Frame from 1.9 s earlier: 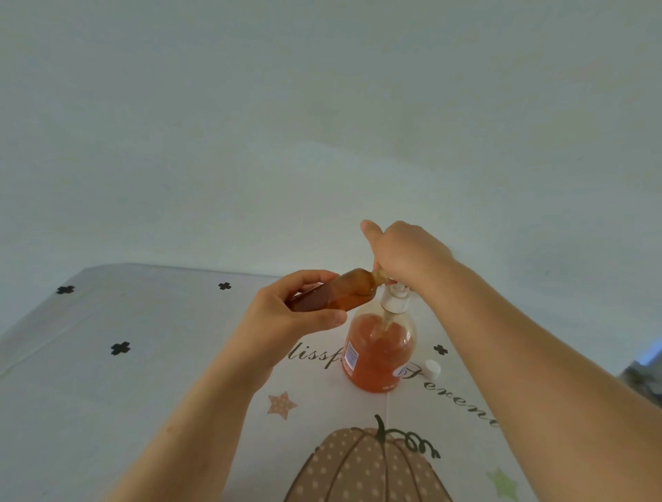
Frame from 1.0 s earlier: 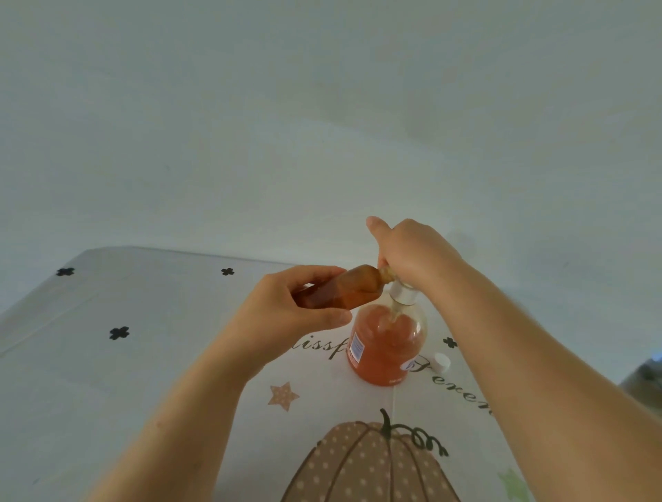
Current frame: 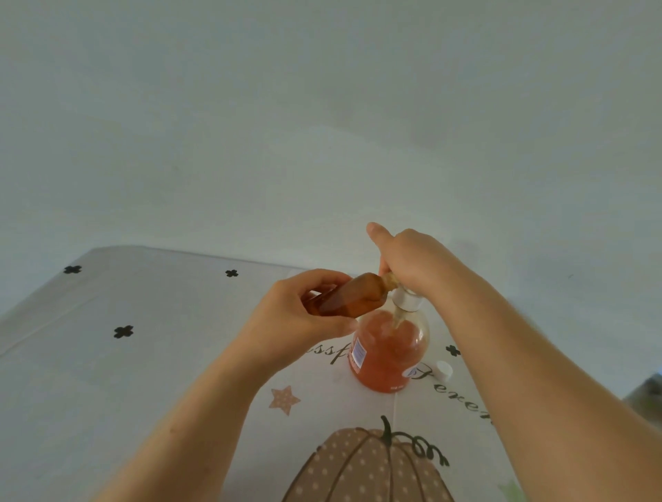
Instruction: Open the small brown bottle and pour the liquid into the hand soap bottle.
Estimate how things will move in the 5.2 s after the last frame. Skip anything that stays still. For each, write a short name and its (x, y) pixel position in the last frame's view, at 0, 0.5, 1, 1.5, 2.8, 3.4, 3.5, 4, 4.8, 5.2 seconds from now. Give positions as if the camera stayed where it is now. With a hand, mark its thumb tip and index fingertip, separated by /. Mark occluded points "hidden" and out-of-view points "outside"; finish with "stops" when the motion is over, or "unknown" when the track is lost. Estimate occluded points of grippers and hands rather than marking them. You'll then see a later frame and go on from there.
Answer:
right hand: (379, 224)/(371, 244) (376, 213)/(384, 260) (376, 227)/(385, 262) (383, 244)/(381, 268) (384, 241)/(381, 268) (378, 229)/(381, 262) (378, 230)/(382, 262) (381, 240)/(381, 270) (404, 213)/(386, 251) (423, 200)/(396, 232)

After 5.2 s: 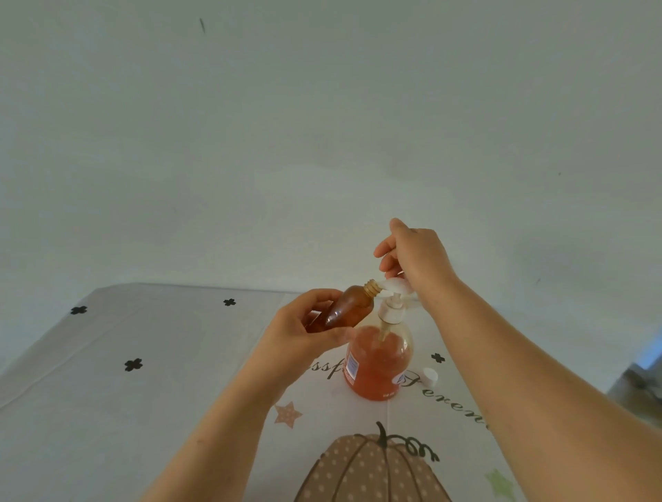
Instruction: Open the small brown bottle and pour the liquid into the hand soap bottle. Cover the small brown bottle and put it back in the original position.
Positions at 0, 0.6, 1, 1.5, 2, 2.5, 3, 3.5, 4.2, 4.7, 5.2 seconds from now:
small brown bottle: (344, 312) (334, 327) (351, 364) (362, 369) (361, 371) (365, 381) (361, 384) (356, 386) (347, 382) (287, 345) (256, 290)
small white cap: (428, 377) (428, 377) (426, 369) (422, 357) (417, 339) (406, 364) (402, 361) (395, 368) (381, 358) (312, 308) (264, 259)
left hand: (354, 336)/(350, 299) (343, 339)/(332, 312) (367, 378)/(343, 345) (378, 385)/(362, 354) (372, 390)/(365, 353) (376, 407)/(369, 365) (365, 407)/(368, 363) (363, 412)/(368, 366) (350, 406)/(360, 368) (295, 363)/(297, 345) (264, 293)/(259, 273)
right hand: (396, 227)/(376, 255) (440, 285)/(431, 282) (439, 368)/(435, 346) (430, 370)/(426, 357) (414, 341)/(404, 322) (402, 361)/(391, 358) (399, 360)/(389, 357) (387, 362)/(387, 366) (375, 360)/(368, 353) (306, 305)/(304, 301) (293, 266)/(281, 256)

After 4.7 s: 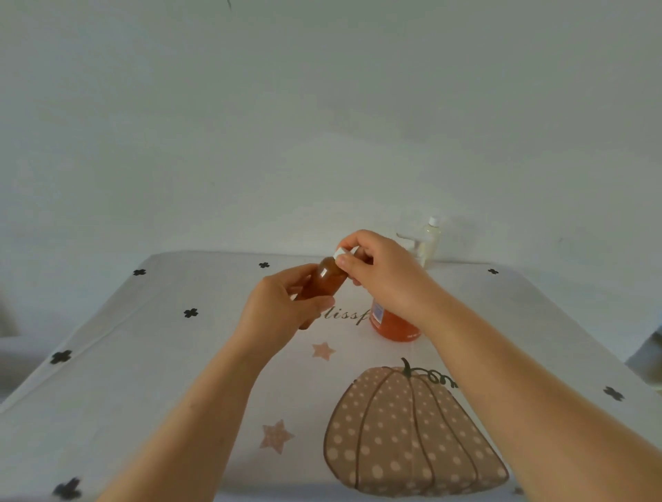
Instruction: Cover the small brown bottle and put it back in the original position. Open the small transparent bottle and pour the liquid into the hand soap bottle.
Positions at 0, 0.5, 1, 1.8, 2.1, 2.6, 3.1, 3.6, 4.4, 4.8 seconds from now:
small brown bottle: (322, 286) (288, 249) (290, 236) (294, 238) stops
small white cap: (341, 256) (294, 223) (291, 212) hidden hidden (292, 213) stops
small transparent bottle: (428, 243) (428, 243) (428, 243) (428, 243) (428, 243) (428, 243) (428, 243) (427, 232) (410, 150) (378, 207)
small white cap: (433, 221) (433, 221) (433, 221) (433, 221) (433, 221) (433, 221) (433, 221) (434, 209) (422, 107) (391, 157)
left hand: (328, 303)/(330, 286) (296, 253)/(290, 235) (294, 242)/(283, 227) (306, 193)/(305, 183) (352, 174)/(353, 168) (395, 194)/(397, 185) (416, 234)/(419, 225) (419, 229)/(422, 218) (414, 136)/(405, 125) (391, 194)/(371, 175)
right hand: (337, 252)/(334, 250) (320, 227)/(309, 220) (305, 250)/(301, 240) (338, 228)/(320, 198) (398, 178)/(374, 150) (457, 205)/(453, 188) (438, 237)/(444, 227) (436, 230)/(434, 223) (428, 142)/(429, 138) (412, 176)/(399, 191)

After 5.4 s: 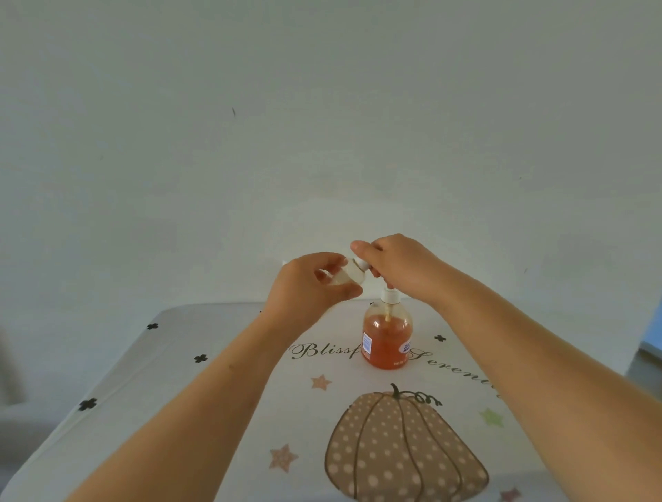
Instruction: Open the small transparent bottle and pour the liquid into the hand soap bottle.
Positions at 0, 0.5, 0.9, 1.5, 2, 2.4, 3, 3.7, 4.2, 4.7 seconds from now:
small transparent bottle: (341, 279) (341, 292) (342, 300) (333, 301) (339, 300) (347, 293) (351, 287) (353, 286) (349, 289) (350, 292)
small white cap: (362, 262) (366, 282) (365, 290) (443, 335) (440, 357) stops
left hand: (358, 288)/(346, 264) (357, 303)/(348, 273) (358, 310)/(350, 285) (348, 298)/(339, 280) (351, 303)/(343, 283) (362, 296)/(349, 282) (363, 295)/(347, 274) (362, 286)/(356, 279) (355, 285)/(353, 281) (356, 309)/(345, 293)
right hand: (354, 239)/(365, 272) (355, 265)/(364, 289) (359, 281)/(365, 288) (440, 341)/(438, 333) (429, 315)/(427, 306) (383, 256)/(378, 260) (383, 263)/(375, 269) (381, 245)/(374, 253) (380, 272)/(379, 279) (376, 263)/(375, 275)

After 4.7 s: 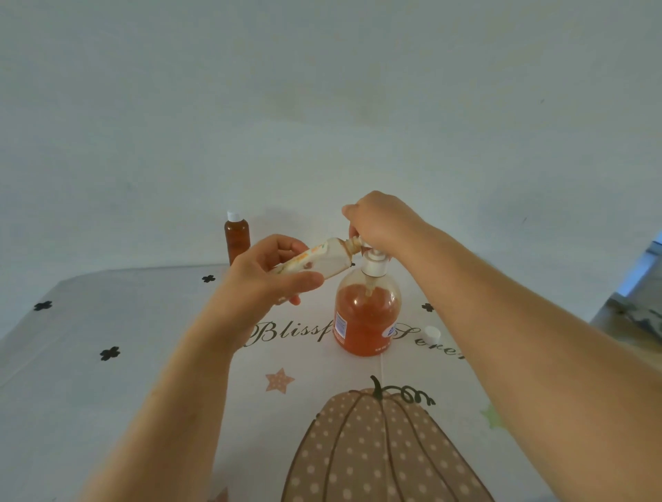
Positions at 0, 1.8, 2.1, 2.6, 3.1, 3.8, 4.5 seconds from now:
left hand: (327, 288)/(311, 261) (314, 263)/(311, 257) (320, 268)/(312, 262) (318, 256)/(313, 254) (314, 263)/(311, 261) stops
right hand: (355, 216)/(353, 232) (368, 229)/(369, 248) (354, 226)/(355, 238) (355, 214)/(363, 248) (356, 227)/(356, 238) (350, 204)/(348, 239) (354, 225)/(355, 237)

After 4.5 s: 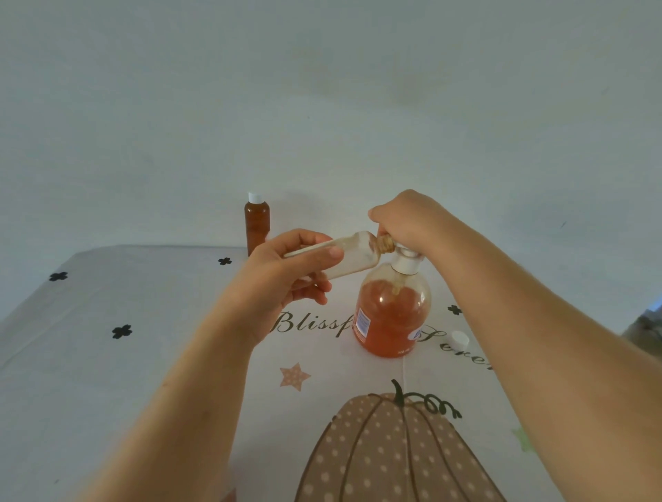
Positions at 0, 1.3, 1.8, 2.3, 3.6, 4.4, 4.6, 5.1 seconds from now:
right hand: (385, 216)/(384, 229) (377, 221)/(377, 236) (383, 210)/(382, 234) (378, 203)/(380, 220) (378, 203)/(382, 232) (384, 211)/(382, 228) stops

